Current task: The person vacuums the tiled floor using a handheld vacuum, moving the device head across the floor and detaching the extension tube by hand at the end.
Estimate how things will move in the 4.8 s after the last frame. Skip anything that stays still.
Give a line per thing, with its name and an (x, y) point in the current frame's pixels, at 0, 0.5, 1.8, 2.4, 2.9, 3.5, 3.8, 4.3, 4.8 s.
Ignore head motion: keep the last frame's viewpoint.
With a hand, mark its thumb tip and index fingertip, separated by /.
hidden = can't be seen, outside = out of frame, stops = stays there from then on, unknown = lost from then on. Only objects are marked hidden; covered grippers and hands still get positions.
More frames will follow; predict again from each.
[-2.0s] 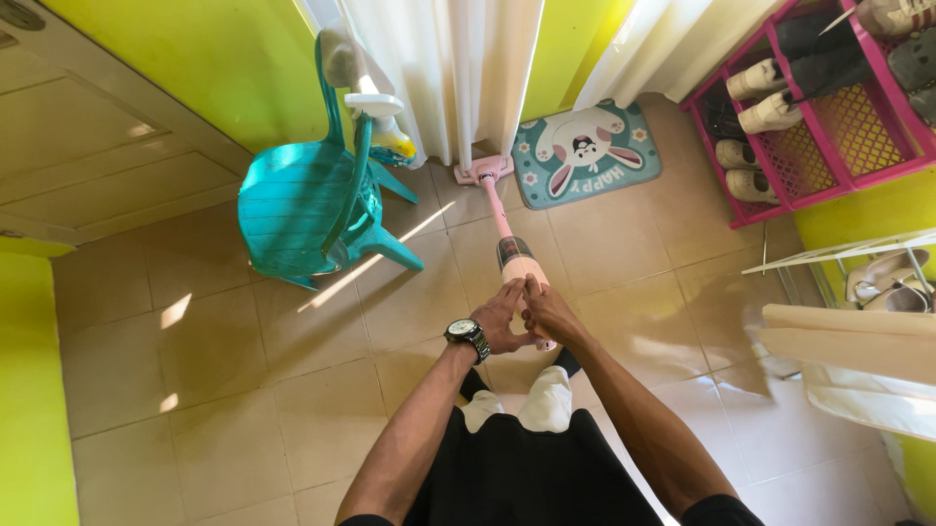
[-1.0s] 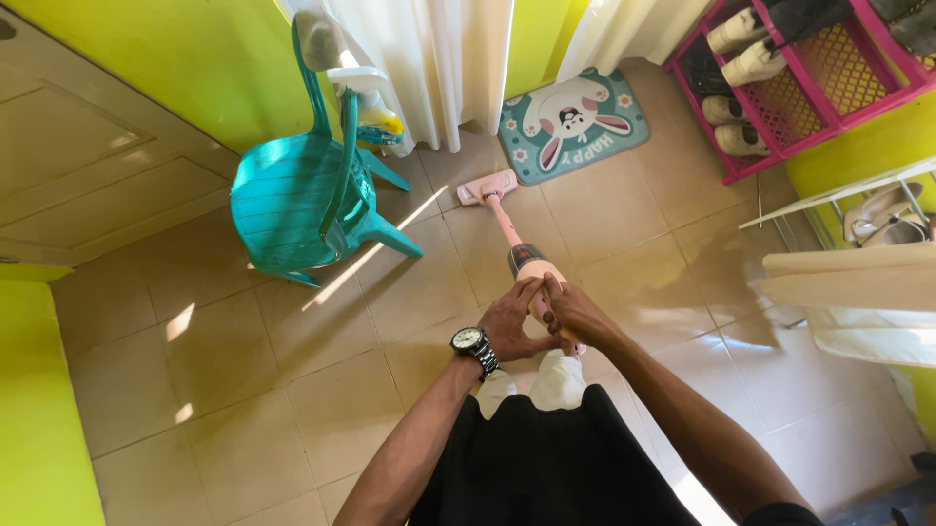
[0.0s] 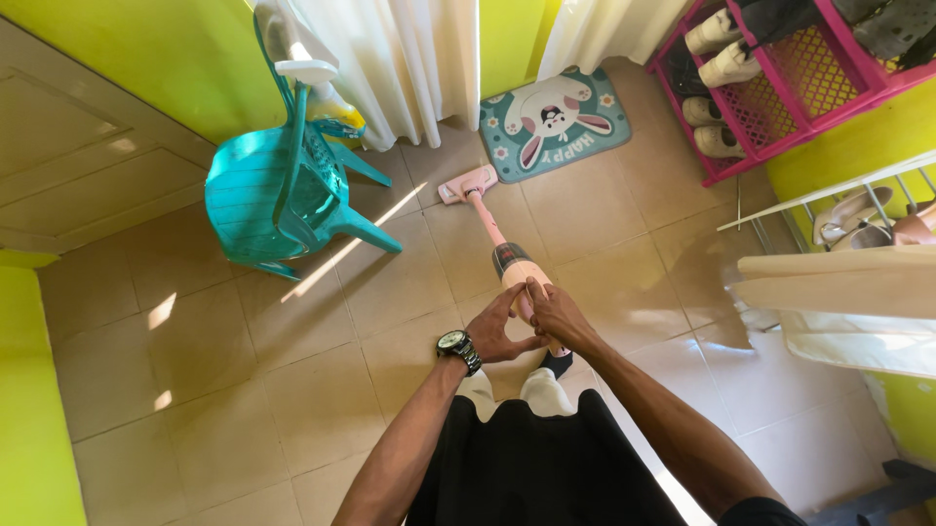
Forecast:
pink stick vacuum with extension tube: (509, 259) (540, 275) (601, 275) (618, 224) (625, 177) (625, 182) (624, 188) (636, 194) (648, 207)
pink vacuum floor head: (467, 184) (487, 202) (557, 184) (569, 133) (574, 94) (569, 100) (565, 107) (576, 115) (579, 124)
left hand: (546, 345)/(523, 281) (590, 369)/(569, 303) (639, 379)/(617, 312) (655, 332)/(633, 265) (665, 280)/(640, 219) (670, 269)/(646, 208) (671, 278)/(642, 215) (684, 291)/(659, 225) (703, 312)/(679, 240)
right hand: (531, 277)/(531, 305) (570, 296)/(571, 325) (631, 307)/(623, 333) (650, 261)/(637, 287) (658, 213)/(644, 240) (653, 211)/(643, 238) (653, 214)/(644, 240) (667, 221)/(657, 247) (686, 238)/(672, 265)

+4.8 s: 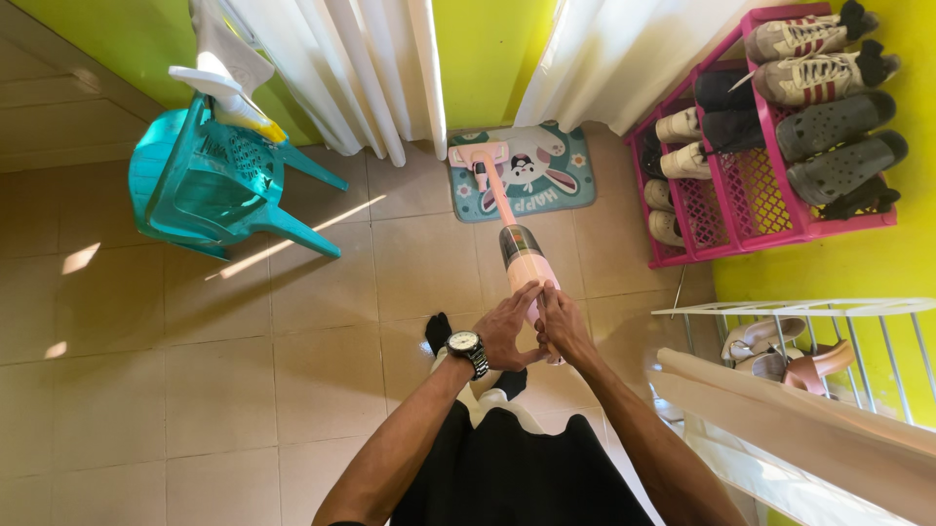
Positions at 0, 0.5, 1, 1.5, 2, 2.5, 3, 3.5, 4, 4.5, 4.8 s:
pink stick vacuum with extension tube: (519, 245) (526, 283) (527, 280) (526, 276) (523, 275) (524, 279) (523, 270) (521, 285) (542, 280) (565, 277) (575, 284)
left hand: (546, 357)/(538, 283) (550, 388)/(542, 317) (551, 387)/(543, 316) (550, 384)/(543, 315) (547, 384)/(538, 315) (526, 306)/(511, 306) (527, 273)/(504, 275) (536, 283)/(506, 272) (556, 277)/(524, 274) (529, 202)/(528, 212) (538, 206)/(529, 211)
right hand: (551, 282)/(538, 305) (552, 315)/(542, 337) (555, 316)/(542, 337) (554, 313)/(542, 336) (550, 313)/(538, 334) (558, 337)/(552, 360) (592, 361)/(576, 375) (592, 368)/(604, 378) (556, 305)/(567, 270) (579, 320)/(584, 266) (581, 295)/(580, 291)

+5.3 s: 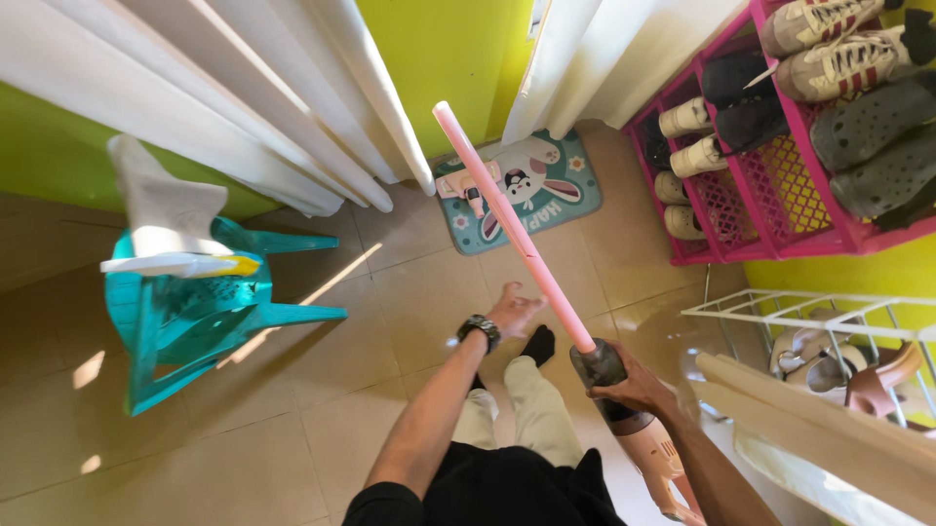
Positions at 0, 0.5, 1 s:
pink stick vacuum with extension tube: (601, 371) (661, 366) (700, 367)
left hand: (546, 301)/(520, 285) (512, 252)/(500, 254) (515, 207)/(513, 214)
right hand: (592, 395)/(599, 342) (657, 390)/(664, 338) (691, 387)/(700, 345)

